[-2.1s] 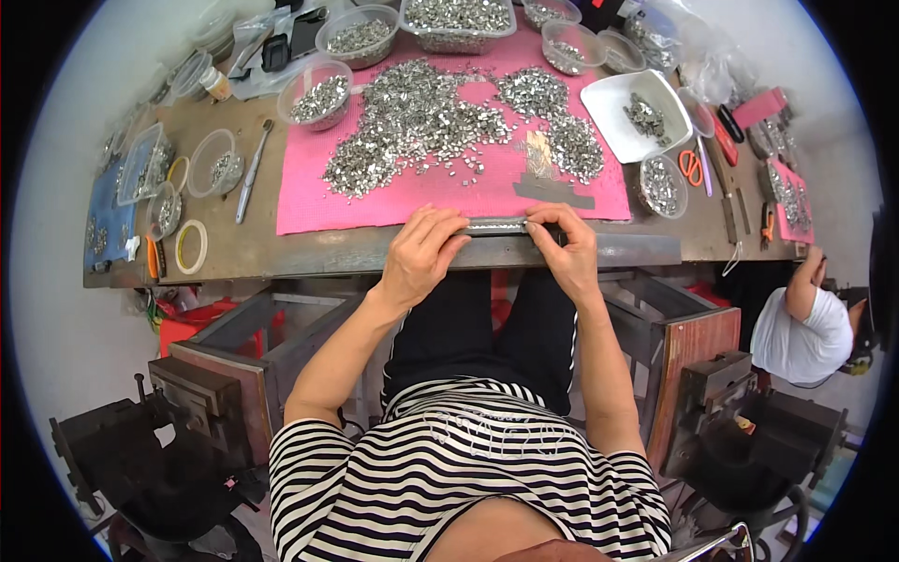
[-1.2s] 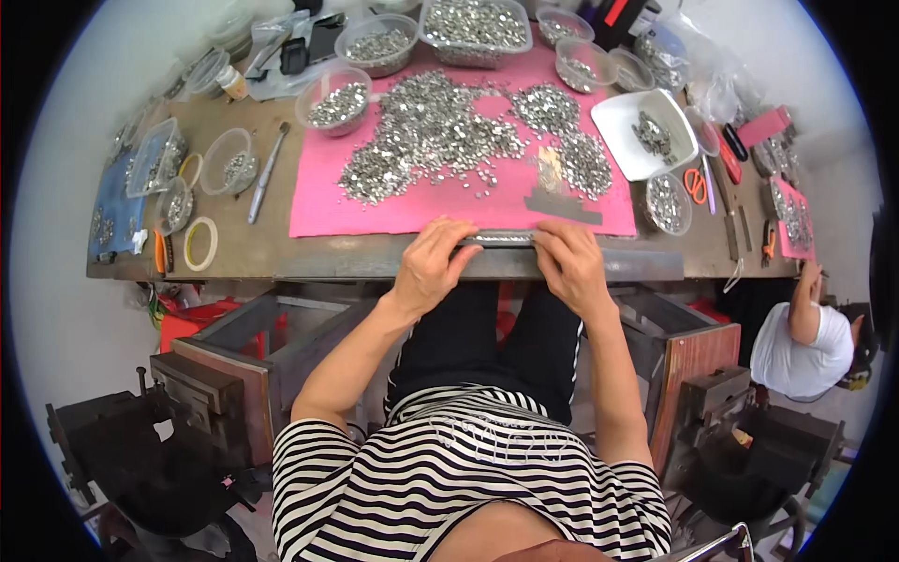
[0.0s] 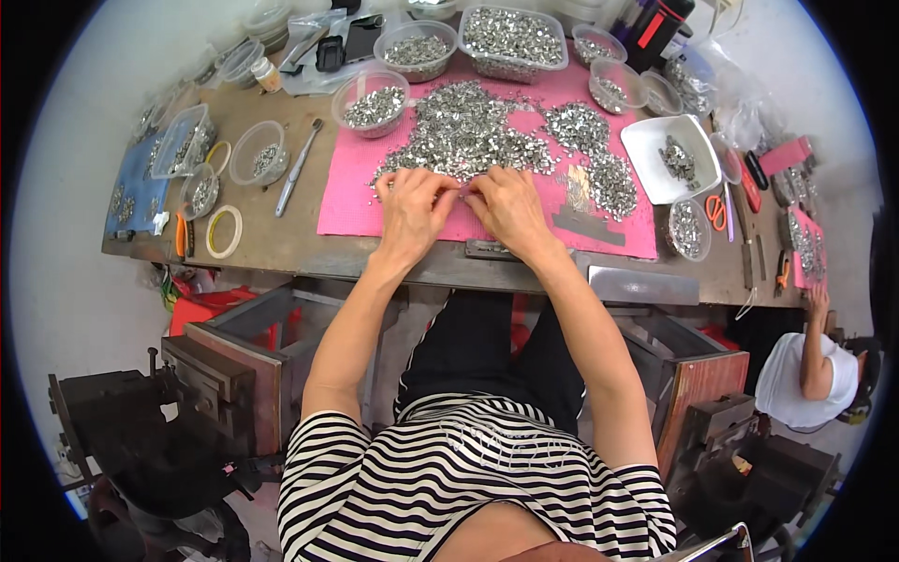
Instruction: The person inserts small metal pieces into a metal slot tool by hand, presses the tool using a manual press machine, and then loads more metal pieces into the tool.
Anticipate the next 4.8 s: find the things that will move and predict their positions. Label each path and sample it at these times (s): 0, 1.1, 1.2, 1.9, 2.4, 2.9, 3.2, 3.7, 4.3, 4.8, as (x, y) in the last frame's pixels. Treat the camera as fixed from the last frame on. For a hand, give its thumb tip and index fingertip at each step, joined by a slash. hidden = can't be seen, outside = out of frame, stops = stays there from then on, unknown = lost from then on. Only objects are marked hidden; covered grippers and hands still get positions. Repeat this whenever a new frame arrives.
metal slot tool: (497, 251) (497, 251) (497, 251) (515, 253) (516, 254) (489, 251) (489, 251) (523, 254) stops
small metal piece: hidden hidden (473, 188) (515, 245) hidden hidden hidden hidden hidden hidden
small metal piece: hidden hidden hidden hidden hidden hidden (462, 184) (531, 246) (528, 248) hidden
left hand: (454, 194)/(454, 187) (464, 208)/(461, 202) (464, 207)/(461, 202) (505, 250)/(505, 242) (505, 255)/(506, 246) (451, 192)/(452, 185) (450, 193)/(454, 186) (508, 246)/(506, 240) (516, 252)/(516, 247) (500, 232)/(495, 226)
right hand: (473, 197)/(475, 192) (484, 198)/(488, 192) (482, 197)/(485, 191) (525, 250)/(528, 245) (524, 260)/(523, 248) (469, 203)/(472, 197) (465, 197)/(472, 192) (539, 250)/(542, 243) (543, 251)/(543, 243) (580, 241)/(578, 235)

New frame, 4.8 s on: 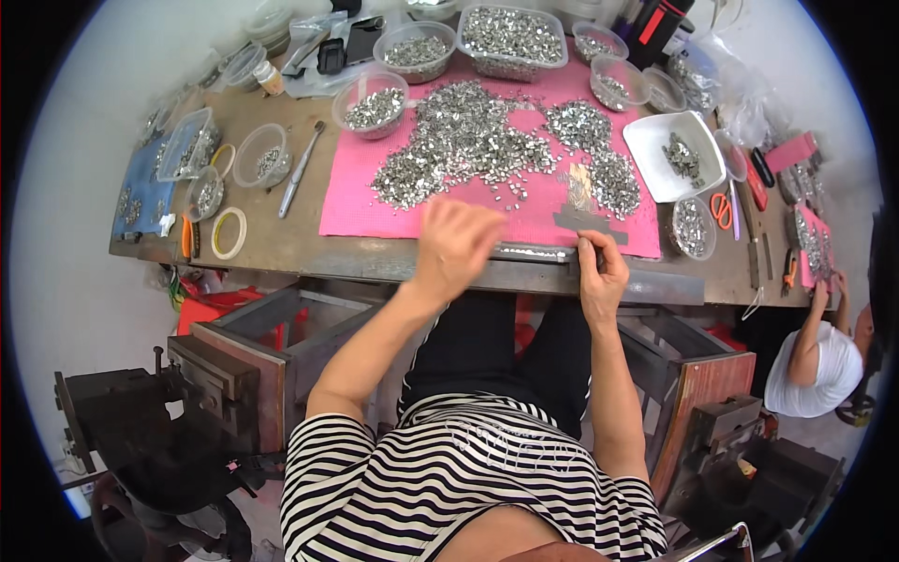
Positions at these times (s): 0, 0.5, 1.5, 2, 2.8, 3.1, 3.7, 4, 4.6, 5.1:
small metal piece: hidden hidden (545, 197) (547, 217) (541, 245) (535, 249) hidden hidden hidden hidden
left hand: (501, 232)/(496, 226) (469, 185)/(463, 180) (490, 221)/(491, 217) (523, 243)/(523, 238) (526, 261)/(527, 242) (524, 261)/(529, 229) (536, 221)/(537, 202) (544, 219)/(543, 214) (516, 188)/(516, 181) (503, 108)/(503, 102)
right hand: (582, 240)/(580, 234) (546, 197)/(544, 191) (550, 197)/(549, 190) (554, 221)/(555, 211) (552, 245)/(554, 238) (543, 251)/(546, 245) (577, 246)/(577, 235) (592, 242)/(590, 236) (590, 240)/(590, 232) (541, 114)/(542, 110)

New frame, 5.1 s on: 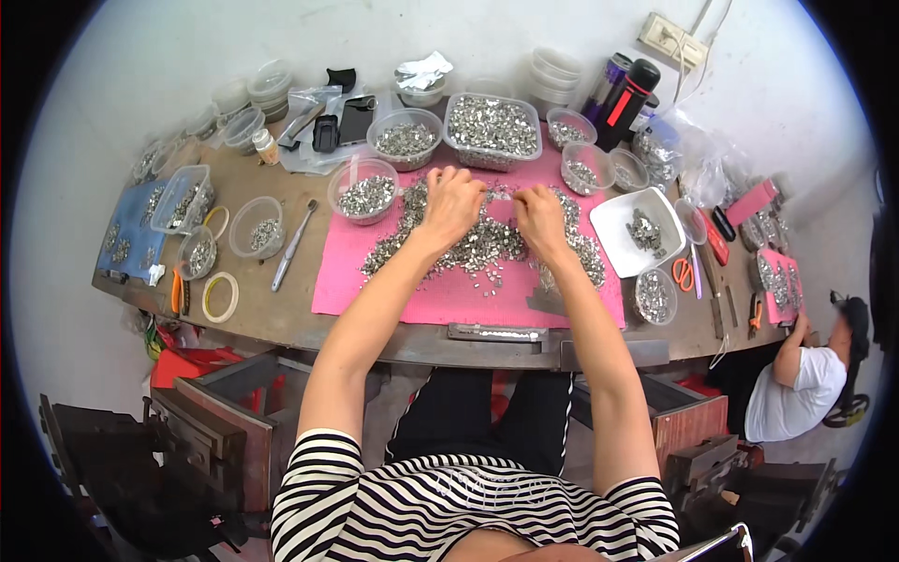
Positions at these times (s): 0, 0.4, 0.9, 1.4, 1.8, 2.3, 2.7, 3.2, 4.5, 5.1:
metal slot tool: (497, 334) (497, 334) (497, 334) (497, 334) (497, 334) (504, 333) (525, 336) (525, 336) (512, 334) (524, 334)
small metal piece: hidden (509, 200) (532, 295) (526, 294) (525, 328) (521, 330) hidden hidden hidden hidden
left hand: (482, 197)/(482, 192) (492, 196)/(488, 193) (516, 294)/(518, 288) (516, 297)/(517, 289) (505, 297)/(505, 293) (505, 299)/(505, 294) (509, 328)/(509, 325) (510, 334)/(511, 330) (518, 304)/(518, 299) (512, 324)/(515, 319)
right hand: (516, 202)/(517, 198) (511, 205)/(515, 205) (538, 298)/(542, 293) (531, 297)/(537, 296) (531, 331)/(534, 329) (525, 331)/(529, 329) (557, 318)/(552, 312) (554, 322)/(549, 316) (533, 330)/(536, 321) (545, 322)/(544, 314)

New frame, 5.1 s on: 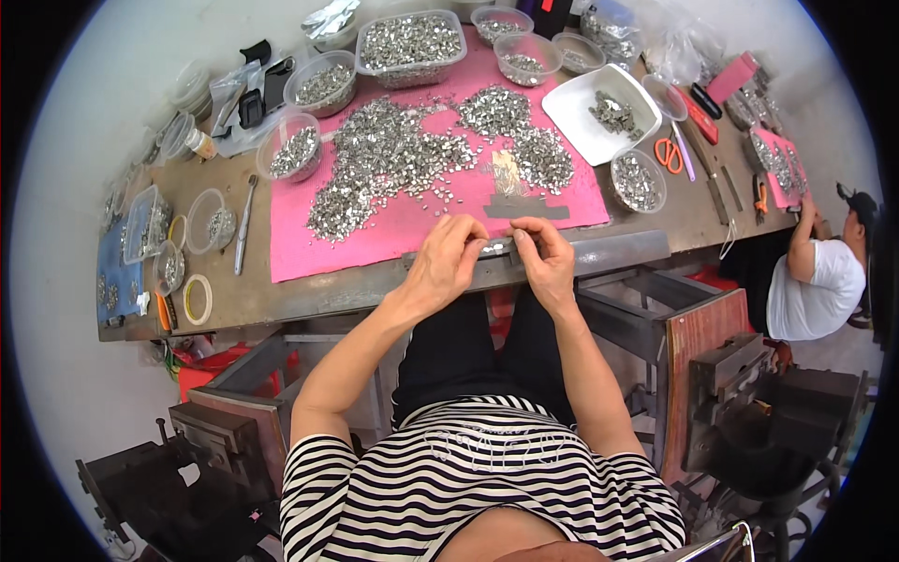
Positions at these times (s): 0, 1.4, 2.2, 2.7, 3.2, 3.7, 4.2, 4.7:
metal slot tool: (492, 249) (463, 253) stops
left hand: (478, 241)/(478, 235) (426, 245)/(425, 232) (410, 238)/(411, 228) (400, 234)/(400, 224) (394, 230)/(393, 221) (399, 238)/(400, 229) stops
right hand: (516, 231)/(513, 222) (756, 313)/(740, 307) (770, 353)/(762, 286) (761, 346)/(757, 297) (787, 375)/(795, 303) (605, 279)/(591, 301) (757, 389)/(707, 404) unknown

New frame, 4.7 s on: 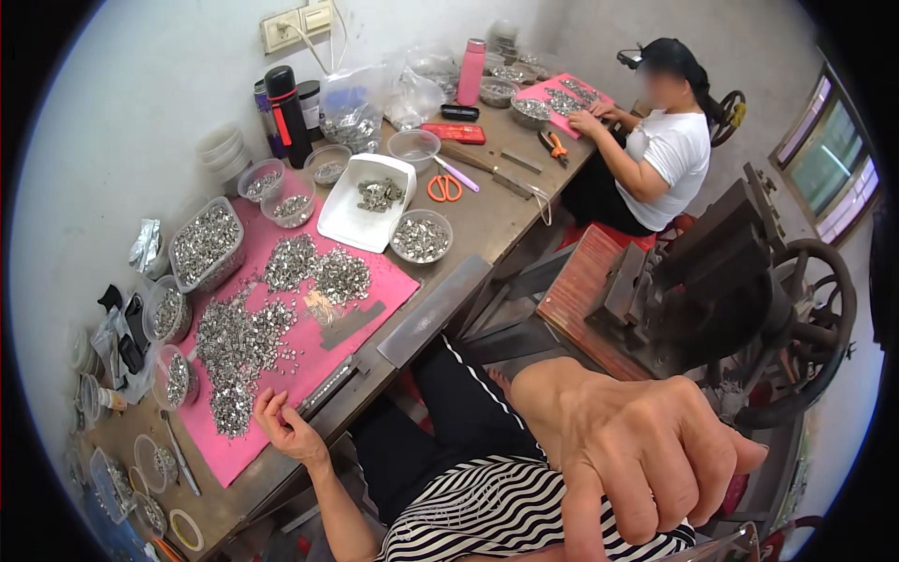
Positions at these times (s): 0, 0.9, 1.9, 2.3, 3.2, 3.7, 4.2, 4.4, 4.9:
right hand: (780, 462)/(699, 510) outside (743, 445)/(684, 497) (743, 429)/(688, 466) (697, 493)/(675, 476) (740, 452)/(684, 490) (741, 443)/(685, 482) (731, 457)/(691, 493) (572, 224)/(561, 260)

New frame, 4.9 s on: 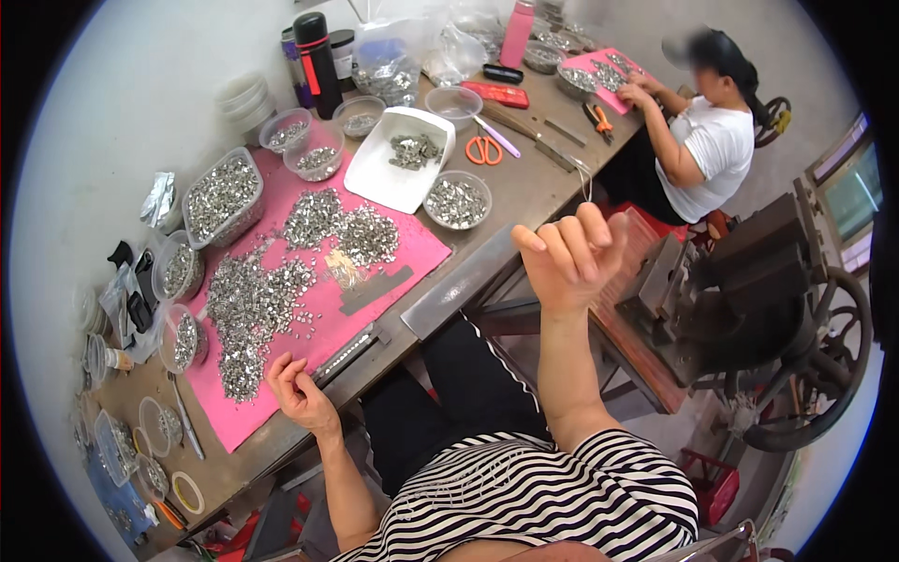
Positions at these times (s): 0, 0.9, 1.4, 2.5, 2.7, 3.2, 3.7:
left hand: (296, 373)/(301, 362) (305, 364)/(309, 355) (321, 337)/(319, 333) (399, 255)/(391, 212) (369, 328)/(370, 311) (327, 375)/(324, 364) (330, 375)/(326, 363)
right hand: (625, 211)/(612, 250) (496, 243)/(476, 256) (451, 212)/(446, 205) (680, 498)/(644, 516) (684, 533)/(666, 496) outside/(638, 533) (629, 449)/(574, 463)

